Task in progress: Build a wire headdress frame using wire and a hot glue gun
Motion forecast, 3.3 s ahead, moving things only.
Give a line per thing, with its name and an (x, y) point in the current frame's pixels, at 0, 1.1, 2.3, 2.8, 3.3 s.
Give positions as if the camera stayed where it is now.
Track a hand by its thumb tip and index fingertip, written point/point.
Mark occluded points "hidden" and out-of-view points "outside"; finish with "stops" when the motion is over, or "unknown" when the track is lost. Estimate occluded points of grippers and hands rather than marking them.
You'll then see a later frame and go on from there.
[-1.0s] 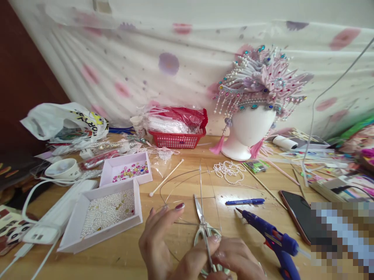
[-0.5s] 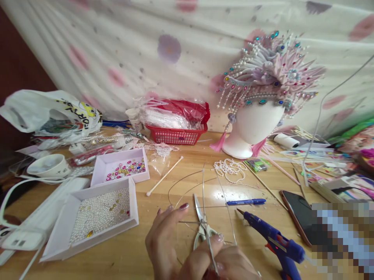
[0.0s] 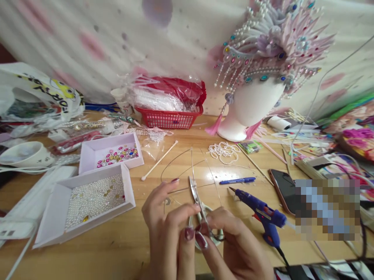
thin silver wire headdress frame: (194, 198) (195, 232) (189, 206) (187, 206) (185, 207)
left hand: (184, 220)/(197, 211) (163, 242)/(180, 243) (136, 237)/(141, 223) (149, 221)/(154, 212) (143, 223)/(151, 219)
right hand: (201, 232)/(203, 231) outside (222, 241)/(219, 246) (234, 241)/(225, 253) (231, 236)/(226, 252)

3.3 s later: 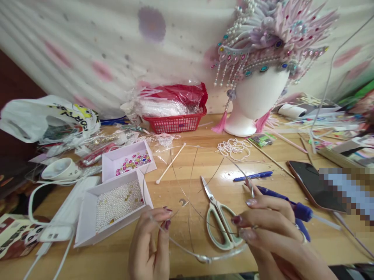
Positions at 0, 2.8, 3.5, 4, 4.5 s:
thin silver wire headdress frame: (199, 204) (203, 233) (217, 232) (219, 238) (219, 244)
left hand: (162, 222)/(169, 217) (157, 184)/(152, 175) (148, 193)/(147, 180) (145, 214)/(141, 199) (143, 217)/(145, 215)
right hand: (248, 229)/(243, 243) (268, 245)/(275, 251) (258, 212)/(262, 213) (277, 227)/(282, 230) (282, 231)/(287, 234)

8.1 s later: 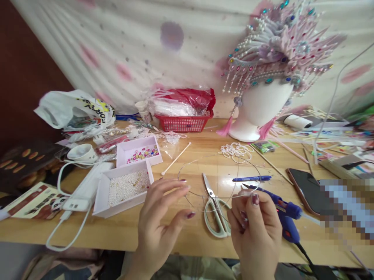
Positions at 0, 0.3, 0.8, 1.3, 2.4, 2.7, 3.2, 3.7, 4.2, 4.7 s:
thin silver wire headdress frame: (217, 187) (219, 184) (218, 188) (217, 196) (218, 192) (219, 194) (221, 197) (225, 200) (220, 205) (216, 207)
left hand: (187, 206)/(190, 191) (211, 207)/(213, 195) (214, 207)/(221, 207) (202, 202)/(215, 205) (197, 193)/(208, 190) (201, 204)/(217, 195) (220, 220)/(220, 200) (213, 219)/(227, 210) (208, 208)/(221, 206) (198, 214)/(211, 201)
right hand: (249, 193)/(244, 201) (260, 193)/(255, 209) (250, 191)/(249, 200) (248, 190)/(248, 204) (219, 211)/(211, 198) (219, 212)/(212, 196) (222, 214)/(214, 197) (229, 216)/(222, 205) (225, 219)/(217, 208) (226, 220)/(217, 211)

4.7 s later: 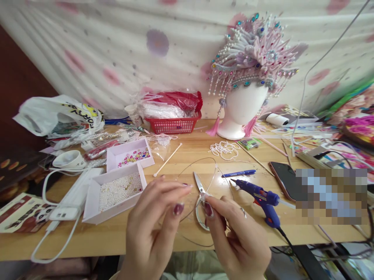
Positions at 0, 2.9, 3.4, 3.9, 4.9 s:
thin silver wire headdress frame: (202, 199) (197, 182) (197, 185) (195, 185) (207, 215)
right hand: (211, 210)/(201, 202) (231, 195)/(229, 185) (232, 197)/(229, 188) (229, 202)/(226, 192) (253, 214)/(253, 210)

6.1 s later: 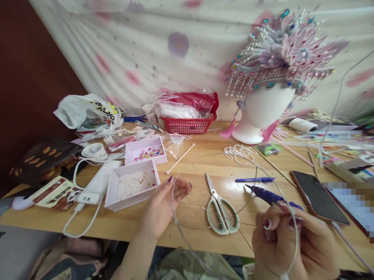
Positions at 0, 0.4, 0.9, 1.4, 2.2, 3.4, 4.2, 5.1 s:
thin silver wire headdress frame: (231, 218) (213, 201) (207, 177) (221, 210) (210, 214) (228, 209) (219, 188) (219, 176)
left hand: (176, 178)/(183, 184) (170, 179)/(171, 182) (183, 198)/(182, 191) (201, 224)/(193, 210) (212, 229)/(203, 220) (212, 258)/(197, 244) (210, 223)/(190, 223) (223, 208)/(210, 212)
right hand: (284, 214)/(289, 209) (261, 198)/(257, 185) (246, 212)/(242, 198) (257, 250)/(252, 232) (245, 250)/(237, 232) (282, 229)/(271, 219) (264, 184)/(259, 171) (240, 210)/(235, 209)

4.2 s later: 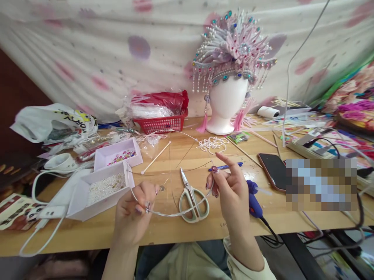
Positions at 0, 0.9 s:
thin silver wire headdress frame: (171, 176) (173, 165)
left hand: (146, 206)/(143, 213) (167, 192)/(163, 200)
right hand: (214, 166)/(214, 155) (195, 193)/(192, 194)

